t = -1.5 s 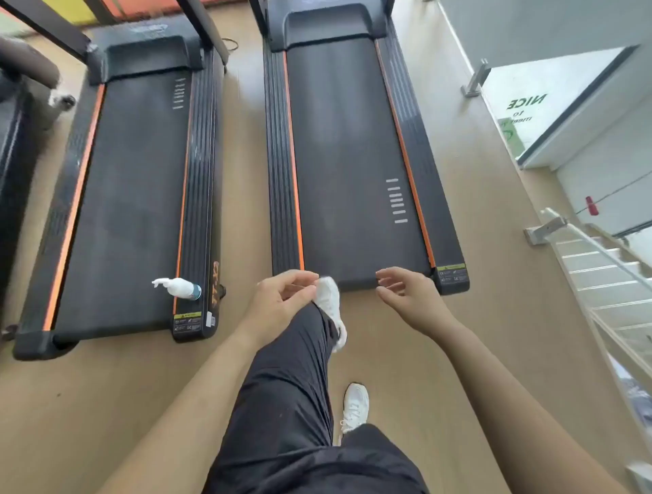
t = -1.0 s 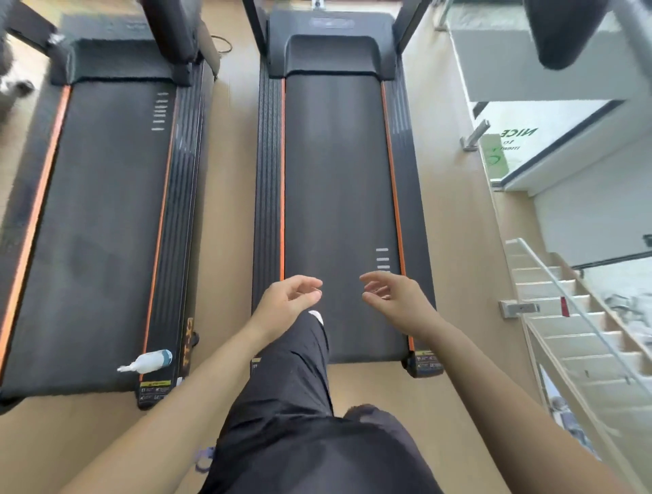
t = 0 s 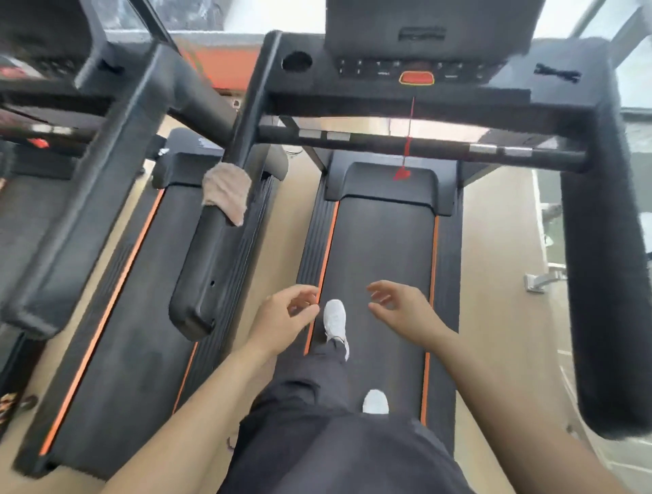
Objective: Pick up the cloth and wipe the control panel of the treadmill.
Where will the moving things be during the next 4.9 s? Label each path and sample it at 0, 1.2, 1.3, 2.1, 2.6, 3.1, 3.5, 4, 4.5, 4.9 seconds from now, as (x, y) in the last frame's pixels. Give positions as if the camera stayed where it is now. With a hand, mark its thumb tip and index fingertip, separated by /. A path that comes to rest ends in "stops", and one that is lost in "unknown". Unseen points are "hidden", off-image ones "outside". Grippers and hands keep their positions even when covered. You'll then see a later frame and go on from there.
pink cleaning cloth: (227, 190) (269, 138) (287, 131) outside outside outside outside outside outside outside
left hand: (314, 309)/(320, 294) (280, 136)/(259, 113) (287, 118)/(280, 117) (360, 13)/(355, 10) outside outside outside (338, 5)/outside (339, 4)/outside (345, 7)/outside
right hand: (372, 306)/(369, 293) (270, 121)/(277, 118) (280, 104)/(288, 95) outside outside outside outside outside outside outside

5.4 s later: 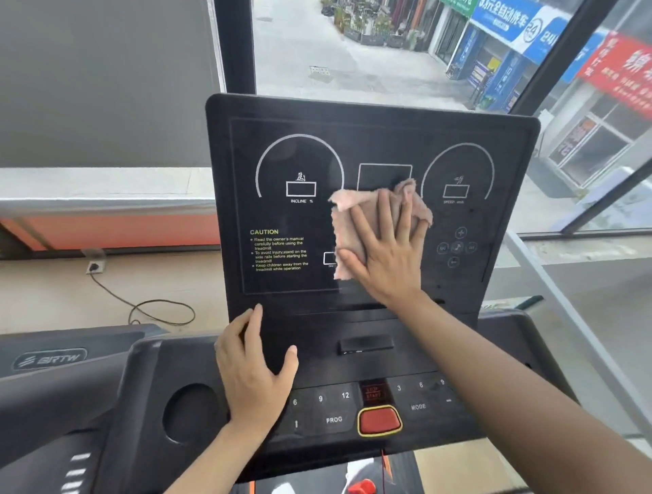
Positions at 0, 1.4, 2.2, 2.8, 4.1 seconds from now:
pink cleaning cloth: (375, 224) (429, 274) (485, 181) (458, 318) (393, 323)
left hand: (288, 345)/(261, 311) (323, 351)/(321, 315) (335, 351)/(334, 320) (333, 352)/(337, 317) (386, 351)/(410, 327)
right hand: (343, 248)/(360, 204) (397, 281)/(425, 256) (463, 186)/(501, 159) (438, 324)/(453, 296) (420, 343)/(418, 327)

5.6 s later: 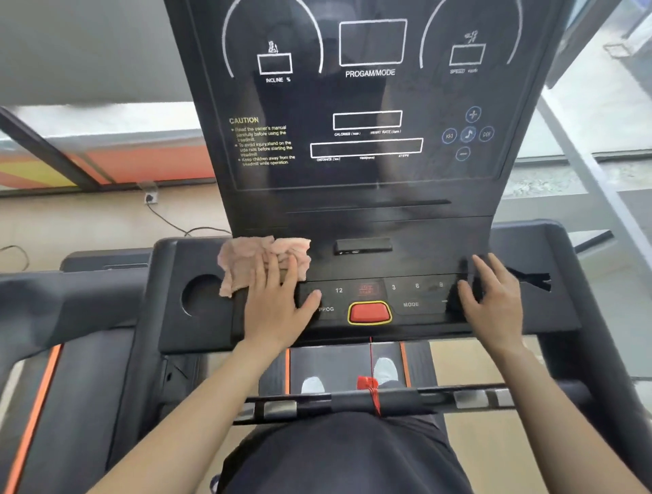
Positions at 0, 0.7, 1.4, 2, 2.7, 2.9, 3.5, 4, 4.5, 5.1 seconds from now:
pink cleaning cloth: (263, 261) (412, 261) (473, 248) (494, 277) (450, 279) (422, 282) (315, 288) (247, 298) (264, 301) (414, 285)
left hand: (315, 288)/(289, 252) (466, 297)/(438, 256) (435, 311)/(427, 278) (415, 322)/(381, 271) (365, 326)/(350, 280) (308, 332)/(271, 288) (262, 347)/(231, 307) (221, 334)/(210, 305) (291, 324)/(256, 282) (437, 309)/(418, 274)
right hand: (464, 285)/(476, 261) (479, 302)/(484, 273) (478, 292)/(469, 256) (477, 324)/(482, 284) (401, 324)/(429, 274) (373, 328)/(401, 277) (271, 341)/(293, 281) (246, 339)/(225, 288) (424, 333)/(458, 311) (481, 342)/(506, 309)

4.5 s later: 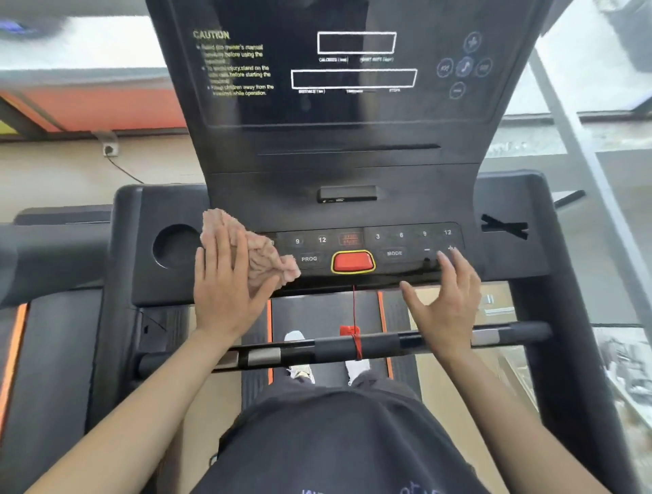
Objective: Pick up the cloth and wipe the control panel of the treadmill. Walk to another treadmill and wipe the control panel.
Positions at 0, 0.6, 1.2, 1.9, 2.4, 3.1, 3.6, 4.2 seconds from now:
pink cleaning cloth: (244, 251) (399, 233) (481, 329) outside outside outside outside outside
left hand: (273, 273)/(235, 232) (420, 257)/(403, 223) (477, 326)/(470, 325) outside outside outside outside outside
right hand: (407, 280)/(441, 259) (460, 288)/(485, 257) (498, 336)/(506, 308) outside outside outside outside outside

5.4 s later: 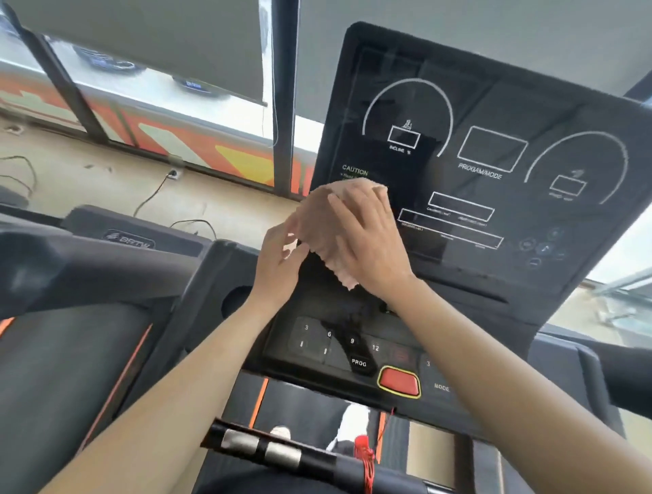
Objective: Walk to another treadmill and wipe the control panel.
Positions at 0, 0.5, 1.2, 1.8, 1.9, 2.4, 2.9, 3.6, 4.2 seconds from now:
pink cleaning cloth: (336, 224) (341, 213) (401, 90) (401, 219) (401, 217) (484, 113) (439, 236) (544, 138) (497, 264)
left hand: (305, 242)/(302, 219) (305, 252)/(305, 224) (318, 265)/(302, 220) (330, 264)/(296, 228) (330, 265)/(296, 228) (352, 269)/(351, 233) (367, 291)/(377, 266) (367, 289)/(377, 268) (403, 306)/(415, 279)
right hand: (345, 231)/(338, 196) (320, 242)/(303, 206) (373, 112)/(393, 45) (380, 255)/(386, 202) (381, 251)/(386, 200) (448, 127)/(486, 73) (411, 258)/(436, 214) (506, 141)/(558, 101) (462, 267)/(514, 248)

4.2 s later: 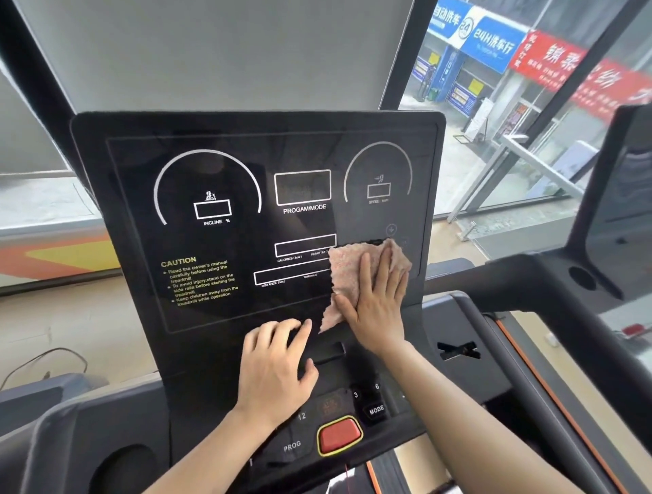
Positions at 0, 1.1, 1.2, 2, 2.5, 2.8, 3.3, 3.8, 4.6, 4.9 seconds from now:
pink cleaning cloth: (365, 275) (409, 266) (407, 284) (373, 310) (357, 317) (366, 320) (275, 345) (200, 407) (385, 356) (434, 349)
left hand: (307, 361)/(305, 327) (301, 360)/(303, 326) (299, 360)/(303, 325) (297, 363)/(301, 323) (350, 369)/(368, 346) (357, 356)/(368, 324) (256, 385)/(269, 349) (222, 452)/(196, 407) (408, 398)/(383, 351) (437, 397)/(435, 355)
right hand: (339, 292)/(370, 253) (401, 270)/(426, 240) (402, 288)/(424, 254) (337, 340)/(349, 298) (387, 340)/(374, 317) (394, 344)/(392, 314) (383, 343)/(390, 315) (383, 351)/(390, 318) (441, 397)/(435, 377) (472, 408)/(465, 385)

